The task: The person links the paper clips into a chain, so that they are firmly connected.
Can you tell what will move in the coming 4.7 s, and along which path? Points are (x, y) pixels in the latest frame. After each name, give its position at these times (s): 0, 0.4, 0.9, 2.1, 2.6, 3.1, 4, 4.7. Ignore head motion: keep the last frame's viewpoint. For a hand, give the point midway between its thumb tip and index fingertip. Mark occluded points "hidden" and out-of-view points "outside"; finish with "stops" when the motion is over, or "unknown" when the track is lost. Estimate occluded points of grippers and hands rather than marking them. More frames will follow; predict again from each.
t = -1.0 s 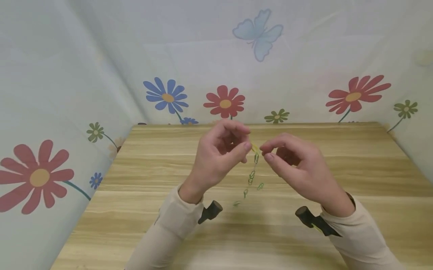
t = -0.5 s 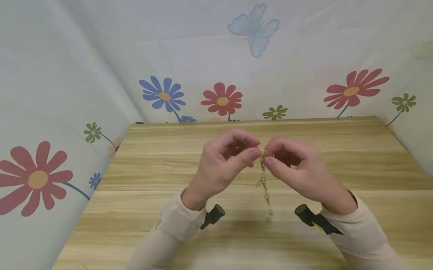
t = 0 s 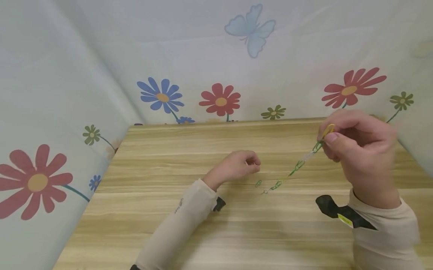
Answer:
chain of colored paper clips: (297, 167) (333, 164) (293, 168) (300, 181) (281, 181) (288, 178) (261, 158) (244, 146)
single green paper clip: (258, 183) (261, 181) hidden (261, 152) (259, 158) (257, 155) (219, 135) (175, 119)
left hand: (254, 166) (250, 181) (252, 182) (254, 155) (255, 158) (249, 157) (220, 129) (177, 115)
right hand: (320, 136) (336, 131) (324, 137) (278, 155) (268, 155) (273, 152) (252, 166) (250, 156)

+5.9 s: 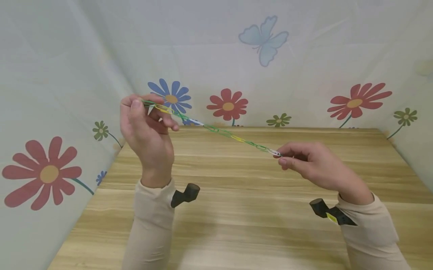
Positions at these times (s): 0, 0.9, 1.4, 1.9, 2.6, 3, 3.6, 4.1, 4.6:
chain of colored paper clips: (220, 132) (209, 130) (214, 137) (221, 145) (241, 149) (248, 149) (254, 159) (263, 169) (265, 170)
single green paper clip: (149, 103) (132, 104) (145, 106) (168, 106) hidden hidden hidden hidden hidden
left hand: (142, 105) (126, 103) (140, 103) (164, 101) (194, 105) (204, 108) (218, 118) (228, 123) (236, 127)
right hand: (272, 161) (278, 150) (288, 148) (290, 146) (295, 142) (297, 137) (293, 139) (281, 142) (278, 145)

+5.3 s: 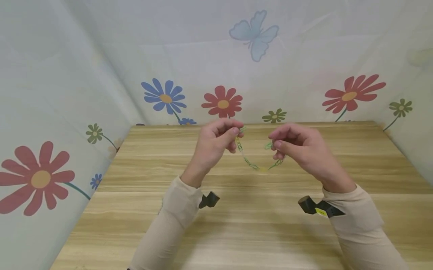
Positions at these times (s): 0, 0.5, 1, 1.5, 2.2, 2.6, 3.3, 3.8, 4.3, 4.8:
chain of colored paper clips: (260, 169) (263, 168) (267, 167) (272, 165) (261, 151) (260, 144) (255, 153) (259, 148) (261, 142) (255, 137)
left hand: (237, 129) (254, 140) (257, 144) (262, 148) (237, 137) (234, 132) (238, 140) (237, 142) (231, 134) (228, 130)
right hand: (266, 142) (265, 145) (271, 142) (275, 138) (270, 144) (283, 134) (266, 150) (279, 140) (282, 137) (276, 135)

